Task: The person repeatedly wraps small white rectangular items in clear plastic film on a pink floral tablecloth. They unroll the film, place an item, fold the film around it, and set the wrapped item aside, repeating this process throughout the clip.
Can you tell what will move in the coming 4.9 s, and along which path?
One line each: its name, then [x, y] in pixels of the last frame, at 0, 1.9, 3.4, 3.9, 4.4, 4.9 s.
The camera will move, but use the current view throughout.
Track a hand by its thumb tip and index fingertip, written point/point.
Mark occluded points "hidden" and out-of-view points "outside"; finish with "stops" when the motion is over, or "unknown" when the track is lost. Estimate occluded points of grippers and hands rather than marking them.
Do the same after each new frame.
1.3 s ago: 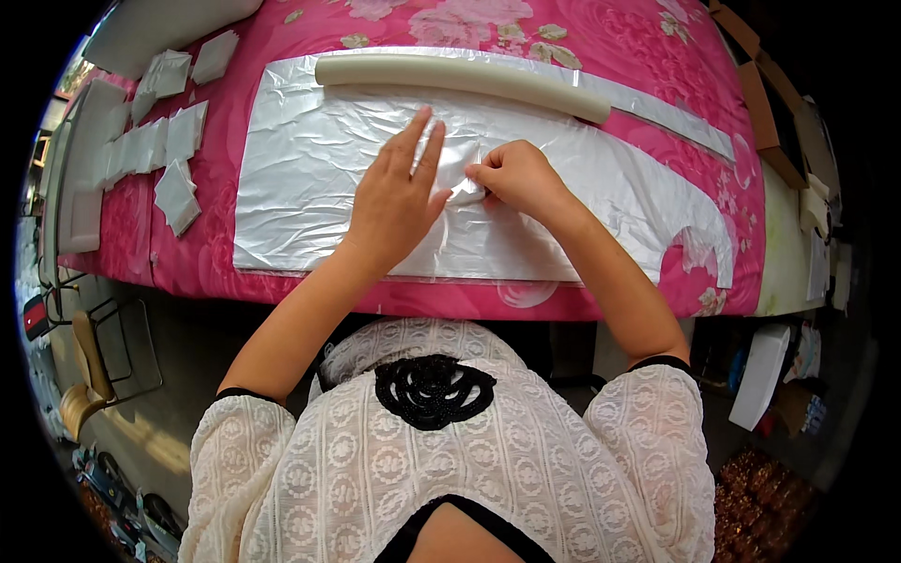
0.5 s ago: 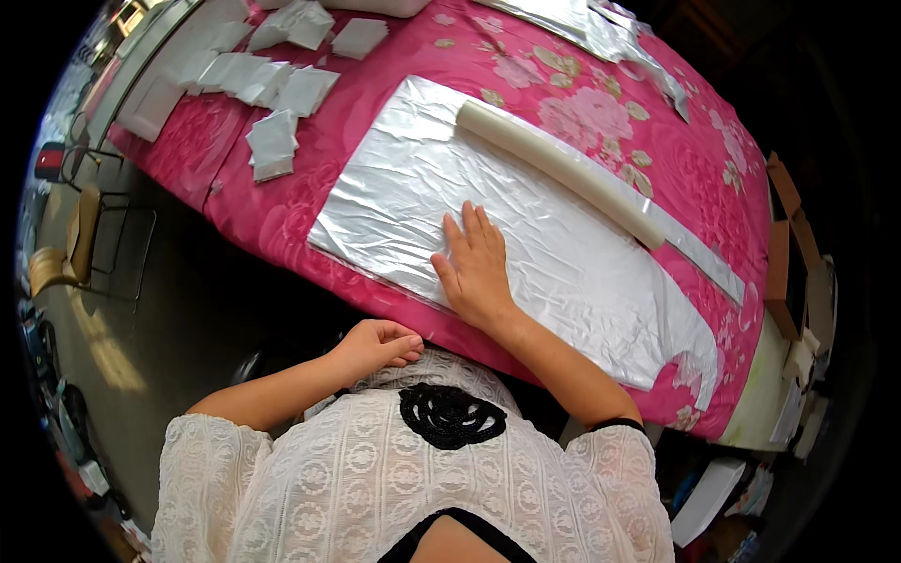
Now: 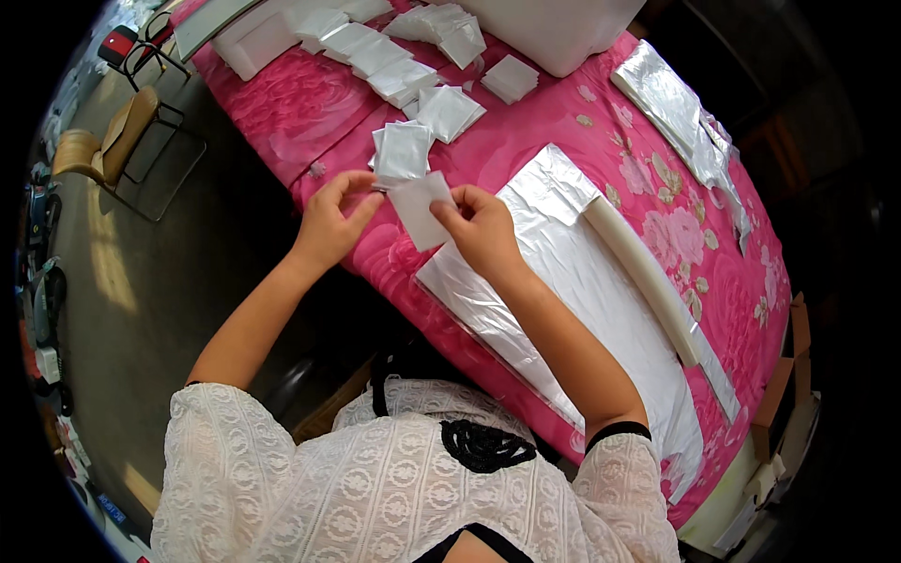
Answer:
white plastic tube: [648, 274] [648, 274] [610, 354] [622, 390] [622, 394] [629, 409]
thin translucent plastic apron: [421, 210] [336, 113] hidden hidden hidden hidden
stack of folded plastic squares: [401, 152] [335, 116] [370, 106] stops
thin translucent plastic apron: hidden hidden [635, 382] [615, 384] [616, 386] [650, 427]
left hand: [378, 199]/[371, 180] [332, 116]/[343, 107] [585, 406]/[623, 367] [591, 451]/[617, 422] [595, 444]/[624, 422] [621, 446]/[633, 428]
right hand: [433, 212]/[438, 209] [435, 254]/[438, 223] [621, 374]/[636, 353] [685, 448]/[689, 449] [700, 444]/[701, 445] [662, 437]/[662, 432]

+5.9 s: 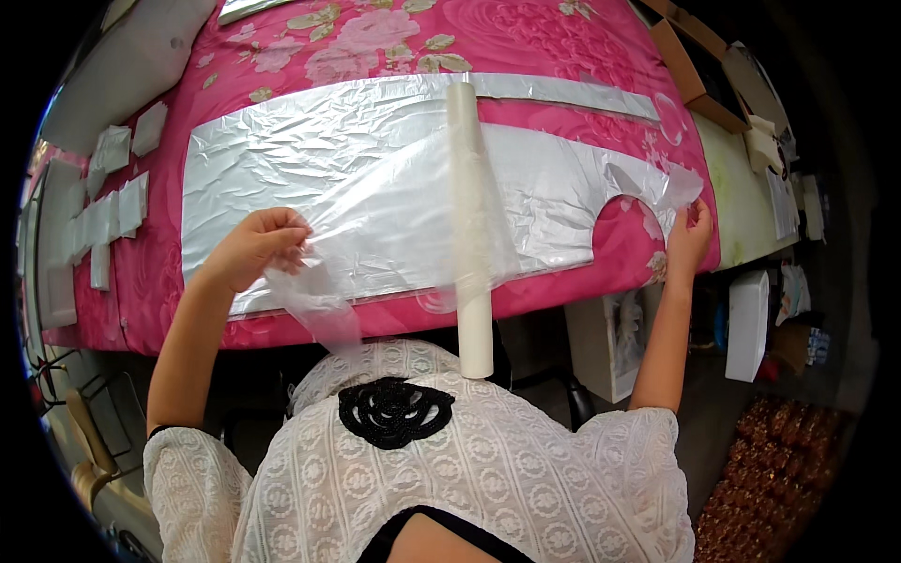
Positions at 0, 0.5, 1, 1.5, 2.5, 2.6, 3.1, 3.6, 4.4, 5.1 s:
white plastic tube: [470, 222] [433, 223] [448, 222] [451, 219] [451, 219] [451, 219] [426, 226] [228, 260] [222, 215] [309, 282]
thin translucent plastic apron: [394, 218] [327, 206] [324, 193] [329, 195] [303, 201] [303, 200] [304, 205] [222, 236] [209, 177] [334, 218]
left hand: [302, 230]/[304, 233] [200, 228]/[205, 220] [393, 219]/[401, 168] [429, 239]/[422, 182] [437, 230]/[429, 181] [438, 232]/[428, 181] [388, 229]/[382, 172] [191, 340]/[184, 315] [262, 342]/[265, 301] [283, 352]/[310, 352]
right hand: [679, 205]/[685, 198] [448, 345]/[470, 344] [462, 343]/[476, 340] [460, 250]/[478, 265] [197, 271]/[207, 232] [221, 271]/[218, 232] [429, 243]/[408, 190] [217, 269]/[208, 244] [177, 186]/[198, 153] [369, 106]/[380, 98]

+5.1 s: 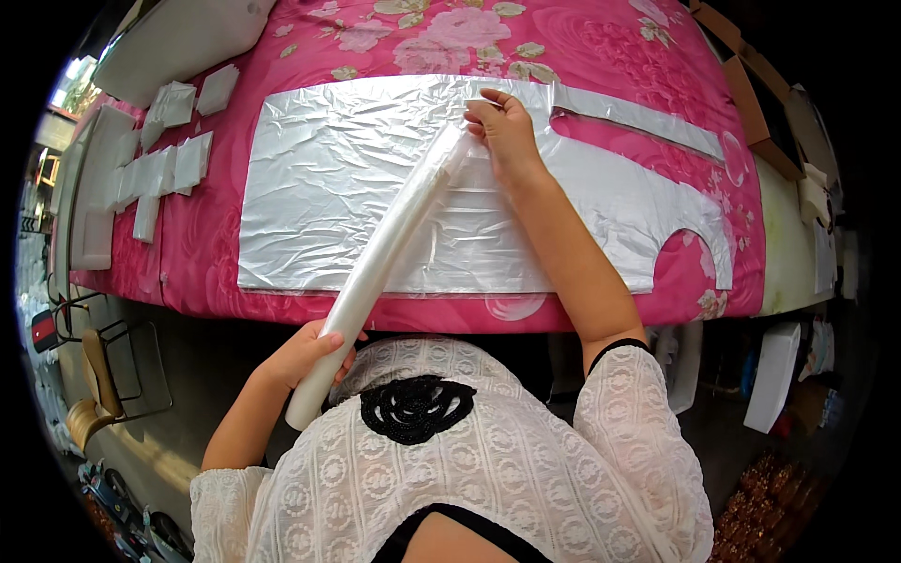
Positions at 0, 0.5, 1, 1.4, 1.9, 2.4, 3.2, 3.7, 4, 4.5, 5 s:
white plastic tube: [377, 267] [376, 287] [427, 283] [427, 209] [528, 145] [433, 199] [435, 100] stops
thin translucent plastic apron: [411, 208] [415, 224] [463, 189] [446, 172] [434, 199] [431, 227] [431, 226] [433, 183] [434, 180] [439, 205] [431, 186]
left hand: [341, 333]/[364, 336] [348, 364]/[360, 353] [347, 330]/[350, 293] [423, 325]/[435, 254] [436, 336]/[446, 273] [444, 320]/[461, 280] [405, 300]/[429, 268] [426, 230]/[413, 175] [435, 246]/[432, 192] [414, 244]/[437, 216] [421, 195]/[395, 160]
right hand: [463, 103]/[471, 97] [478, 122]/[482, 128] [531, 100]/[531, 104] [478, 94]/[480, 91] [539, 174]/[538, 137] [461, 204]/[435, 175] [457, 269]/[439, 244] [449, 194]/[456, 211] [459, 197]/[463, 167] [469, 221]/[440, 213] [456, 189]/[462, 202]

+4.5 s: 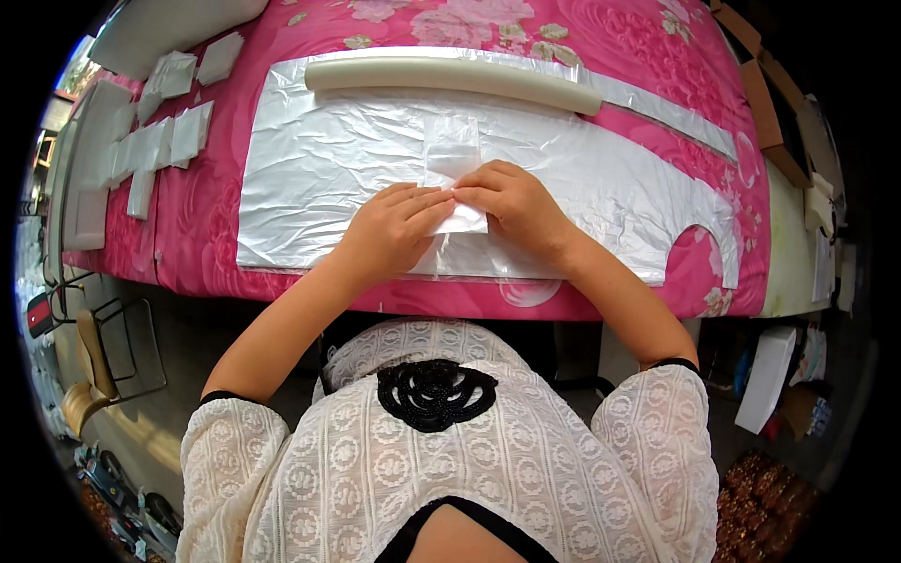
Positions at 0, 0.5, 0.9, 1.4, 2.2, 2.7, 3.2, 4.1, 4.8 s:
white plastic tube: [452, 75] [452, 75] [452, 75] [452, 75] [452, 75] [449, 119] [520, 200] [537, 204] [534, 201]
thin translucent plastic apron: [453, 183] [445, 162] [460, 163] [448, 147] [173, 210] [172, 202] stops
thin translucent plastic apron: hidden hidden hidden hidden hidden [482, 181] [561, 194] [563, 201] [523, 220]
left hand: [426, 223]/[452, 195] [434, 172]/[408, 134] [473, 202]/[457, 133] [420, 247]/[418, 215] [172, 196]/[161, 178] [415, 238]/[417, 174] [534, 263]/[547, 197] [544, 267]/[561, 210] [468, 201]/[470, 206]
right hand: [484, 202]/[455, 192] [472, 167]/[476, 182] [471, 169]/[479, 183] [428, 173]/[422, 127] [356, 266]/[340, 238] [498, 176]/[507, 134] [681, 207]/[698, 191] [713, 226]/[719, 228] [515, 321]/[512, 272]

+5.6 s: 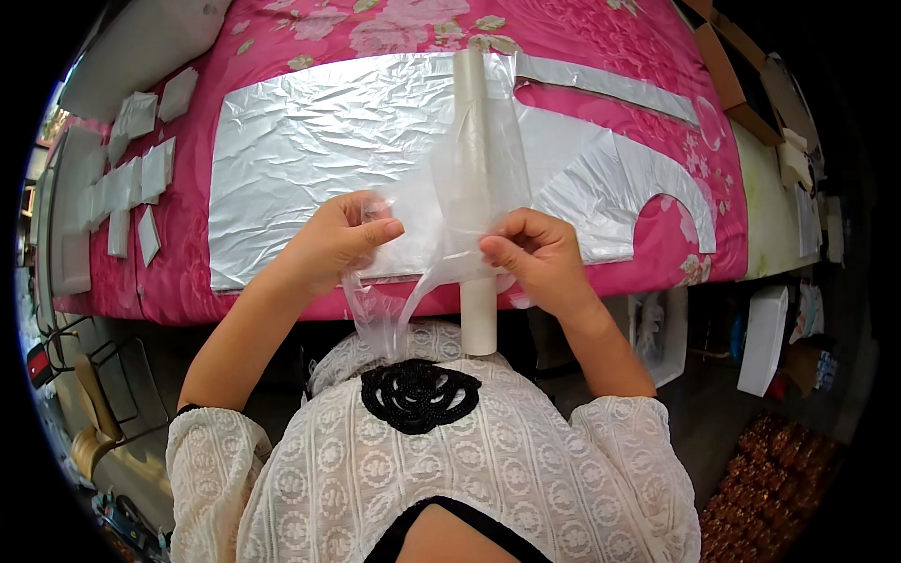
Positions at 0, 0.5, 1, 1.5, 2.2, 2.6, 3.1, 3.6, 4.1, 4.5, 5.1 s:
white plastic tube: [476, 194] [476, 194] [487, 192] [496, 193] [499, 187] [499, 187] [499, 187] [499, 187] [424, 195] [274, 210] [232, 200]
thin translucent plastic apron: [436, 218] [378, 201] [364, 182] [374, 166] [384, 165] [384, 165] [371, 158] [360, 166] [373, 164] [277, 177] [237, 151]
left hand: [398, 225]/[390, 225] [302, 210]/[301, 210] [264, 195]/[264, 187] [467, 214]/[471, 160] [476, 221]/[476, 164] [474, 223]/[474, 165] [483, 220]/[477, 163] [493, 221]/[484, 159] [310, 175]/[294, 130] [243, 302]/[240, 278] [264, 334]/[269, 276]
right hand: [488, 241]/[490, 242] [713, 219]/[706, 221] [485, 326]/[498, 314] [495, 323]/[507, 313] [494, 75]/[488, 98] [621, 53]/[600, 42] [280, 54]/[281, 38] [389, 181]/[376, 142] [370, 237]/[349, 192] [280, 224]/[257, 189] [201, 170]/[215, 154]

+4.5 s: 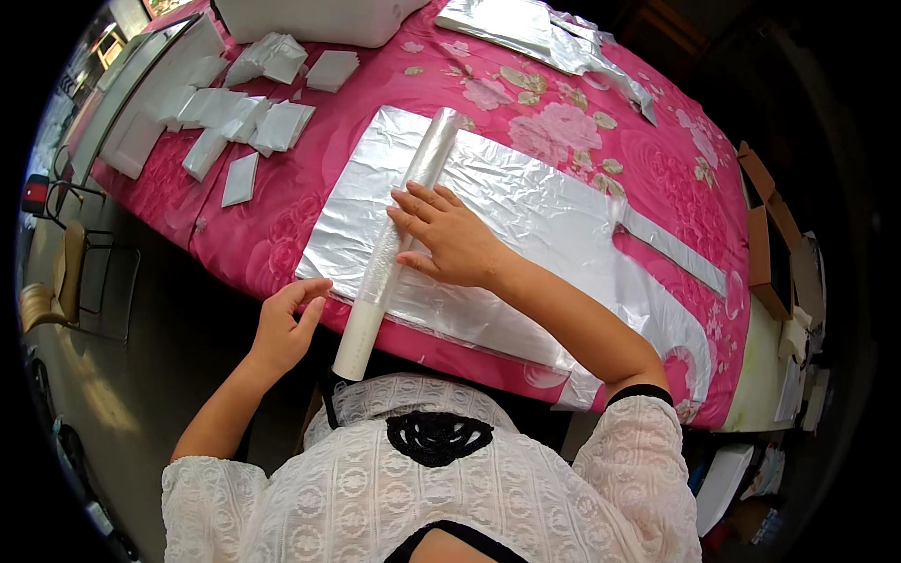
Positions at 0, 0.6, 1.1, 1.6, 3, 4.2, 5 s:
white plastic tube: [397, 239] [375, 212] [489, 227] [445, 297] [494, 296] [524, 278] [524, 278]
thin translucent plastic apron: [408, 211] [389, 169] [507, 180] [473, 255] [515, 245] [524, 233] [525, 231]
left hand: [320, 301]/[325, 277] [356, 344]/[369, 294] [437, 331]/[456, 301] [409, 353]/[409, 350] [428, 301]/[447, 266] [469, 364]/[492, 309] [467, 362]/[492, 307]
right hand: [396, 254]/[387, 211] [362, 167]/[363, 156] [478, 186]/[478, 160] [547, 174]/[539, 175] [565, 196]/[563, 203] outside [602, 447]/[616, 432]

